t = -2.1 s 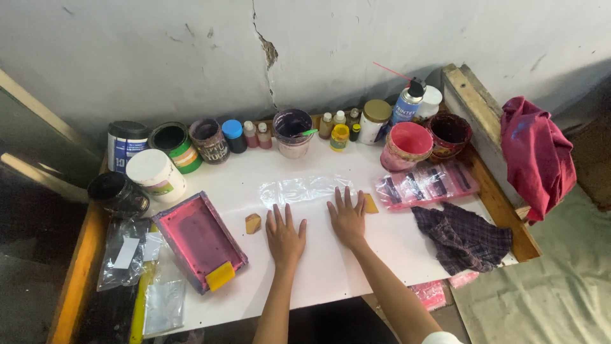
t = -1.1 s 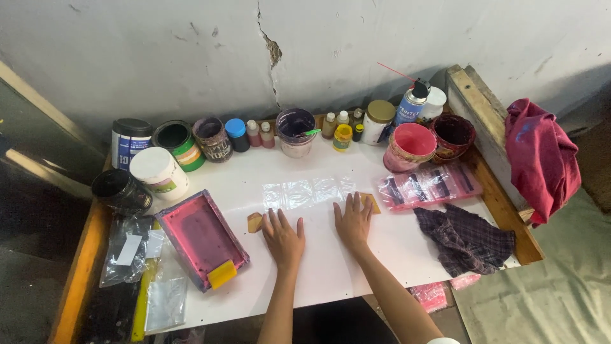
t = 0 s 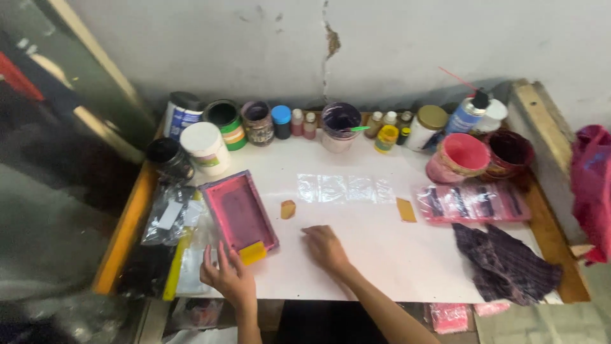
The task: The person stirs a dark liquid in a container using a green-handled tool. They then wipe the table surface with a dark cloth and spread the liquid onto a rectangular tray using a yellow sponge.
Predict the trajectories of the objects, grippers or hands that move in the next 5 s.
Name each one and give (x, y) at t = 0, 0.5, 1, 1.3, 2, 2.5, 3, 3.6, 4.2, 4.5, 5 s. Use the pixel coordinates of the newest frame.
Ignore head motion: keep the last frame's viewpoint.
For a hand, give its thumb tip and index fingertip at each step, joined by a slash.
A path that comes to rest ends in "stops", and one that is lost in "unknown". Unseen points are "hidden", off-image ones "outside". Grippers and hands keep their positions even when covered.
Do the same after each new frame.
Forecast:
pink rectangular screen frame (tray): (239, 215) (264, 208) (377, 188) (383, 188) stops
yellow sponge squeegee: (252, 253) (275, 247) (378, 220) (385, 219) stops
green-handled spatula: (358, 129) (358, 129) (358, 129) (358, 129) (358, 129) (360, 131) (365, 131) (416, 178) (414, 217) stops
left hand: (230, 252)/(221, 244) (252, 250)/(245, 241) (362, 213)/(356, 205) (369, 211)/(363, 202) (371, 212)/(364, 203) (367, 212)/(362, 202) (366, 212)/(361, 202) (364, 213)/(357, 202) stops
right hand: (307, 241)/(303, 230) (298, 236)/(294, 226) (401, 216)/(403, 210) (406, 215)/(409, 211) (408, 215)/(409, 212) (353, 131)/(375, 118) (375, 129)/(372, 128) (437, 190)/(431, 184) (427, 229)/(423, 221) stops

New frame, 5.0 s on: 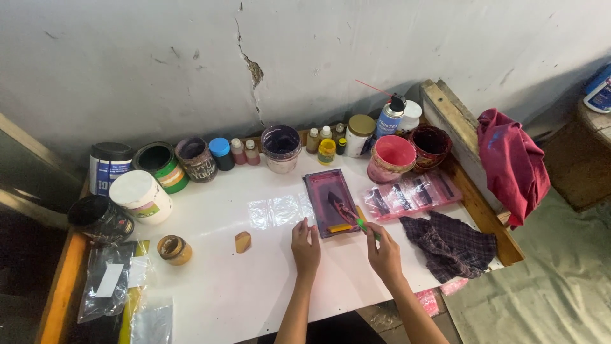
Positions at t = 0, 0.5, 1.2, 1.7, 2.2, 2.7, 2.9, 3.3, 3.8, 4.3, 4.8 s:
yellow sponge squeegee: (340, 227) (340, 227) (340, 227) (340, 227) (340, 227) (340, 227) (340, 227) (340, 227) (332, 206) (324, 194) (333, 213)
green-handled spatula: (359, 221) (360, 221) (379, 199) (305, 146) (294, 150) stops
left hand: (313, 227)/(306, 218) (313, 227)/(306, 218) (312, 227)/(305, 218) (311, 226)/(305, 216) (314, 226)/(306, 217) (314, 227)/(306, 218) (316, 229)/(308, 216) (350, 239)/(315, 197) (346, 228)/(317, 200) stops
right hand: (370, 230)/(364, 224) (370, 230)/(365, 225) (400, 206)/(395, 203) (305, 142)/(306, 146) (414, 231)/(422, 230) (429, 246)/(427, 248) (425, 253)/(426, 246) (345, 229)/(341, 218) (333, 207)/(331, 206) (327, 194)/(320, 192) (335, 212)/(331, 212)

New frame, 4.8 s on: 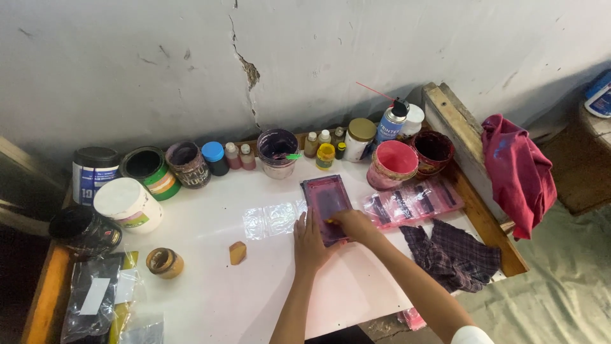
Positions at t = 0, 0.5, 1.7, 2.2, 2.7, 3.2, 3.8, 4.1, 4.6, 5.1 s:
yellow sponge squeegee: (331, 221) (319, 195) (322, 192) (322, 197) (329, 217) (332, 220) (322, 196) (326, 211) (334, 230) (329, 207)
right hand: (334, 221)/(330, 221) (320, 195)/(316, 195) (324, 191)/(319, 191) (325, 197)/(320, 197) (331, 219)/(328, 219) (336, 221)/(331, 219) (325, 195)/(319, 192) (331, 210)/(325, 211) (341, 233)/(333, 231) (329, 211)/(325, 207)

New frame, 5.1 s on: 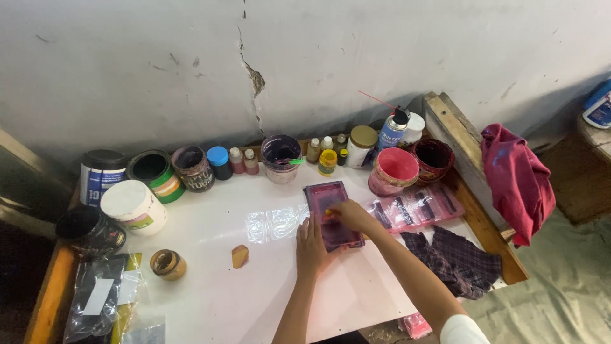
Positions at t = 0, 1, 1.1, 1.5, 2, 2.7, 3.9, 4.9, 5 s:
yellow sponge squeegee: (330, 212) (331, 230) (332, 233) (335, 239) (325, 206) (330, 227) (323, 201) (333, 238) (334, 239)
right hand: (330, 216)/(327, 212) (337, 230)/(329, 228) (339, 234)/(330, 231) (338, 240)/(333, 238) (325, 206)/(322, 205) (335, 227)/(328, 227) (323, 200)/(318, 198) (341, 242)/(328, 237) (338, 241)/(333, 239)

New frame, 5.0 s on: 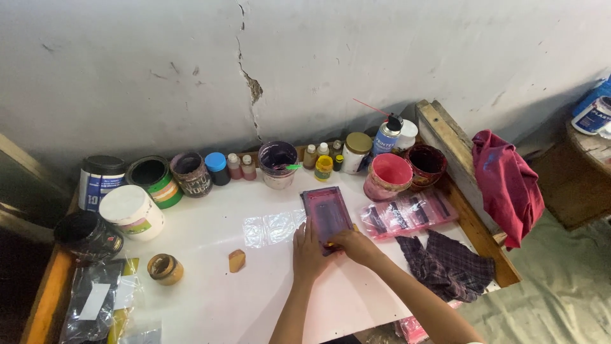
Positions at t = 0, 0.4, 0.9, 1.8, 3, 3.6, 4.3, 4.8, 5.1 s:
yellow sponge squeegee: (330, 243) (330, 238) (326, 204) (330, 236) (325, 227) (331, 241) (340, 248) stops
left hand: (344, 255)/(313, 221) (345, 255)/(312, 222) (344, 252)/(311, 219) (343, 251)/(312, 218) (342, 255)/(313, 221) (344, 257)/(312, 222) (310, 241)/(301, 229) (305, 248)/(306, 236) (304, 251)/(305, 235)
right hand: (334, 245)/(329, 243) (332, 243)/(330, 240) (326, 204)/(320, 202) (338, 241)/(327, 235) (331, 225)/(322, 224) (337, 244)/(328, 241) (355, 226)/(354, 222) (348, 234)/(352, 234) (350, 232)/(353, 231)

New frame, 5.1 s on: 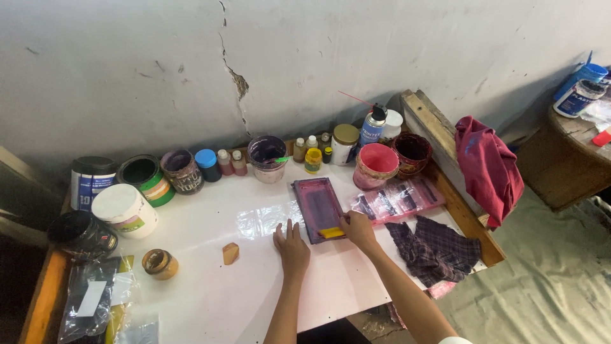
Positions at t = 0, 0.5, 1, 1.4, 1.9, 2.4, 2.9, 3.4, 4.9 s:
pink rectangular screen frame (tray): (319, 209) (320, 209) (333, 191) (301, 215) (296, 216) stops
yellow sponge squeegee: (331, 232) (333, 231) (345, 217) (313, 242) (304, 242) (305, 240) (305, 239) (301, 241) (290, 200)
left hand: (296, 240)/(297, 225) (296, 241)/(296, 225) (294, 237)/(296, 223) (283, 243)/(283, 237) (286, 243)/(278, 236) (287, 242)/(279, 234) (299, 251)/(275, 227) (317, 249)/(277, 218) (314, 244)/(276, 220)
right hand: (340, 219)/(344, 219) (342, 219)/(344, 218) (354, 206)/(357, 204) (323, 226)/(326, 227) (319, 227)/(319, 223) (319, 225)/(319, 223) (313, 231)/(315, 224) (308, 242)/(305, 239) (291, 200)/(287, 199)

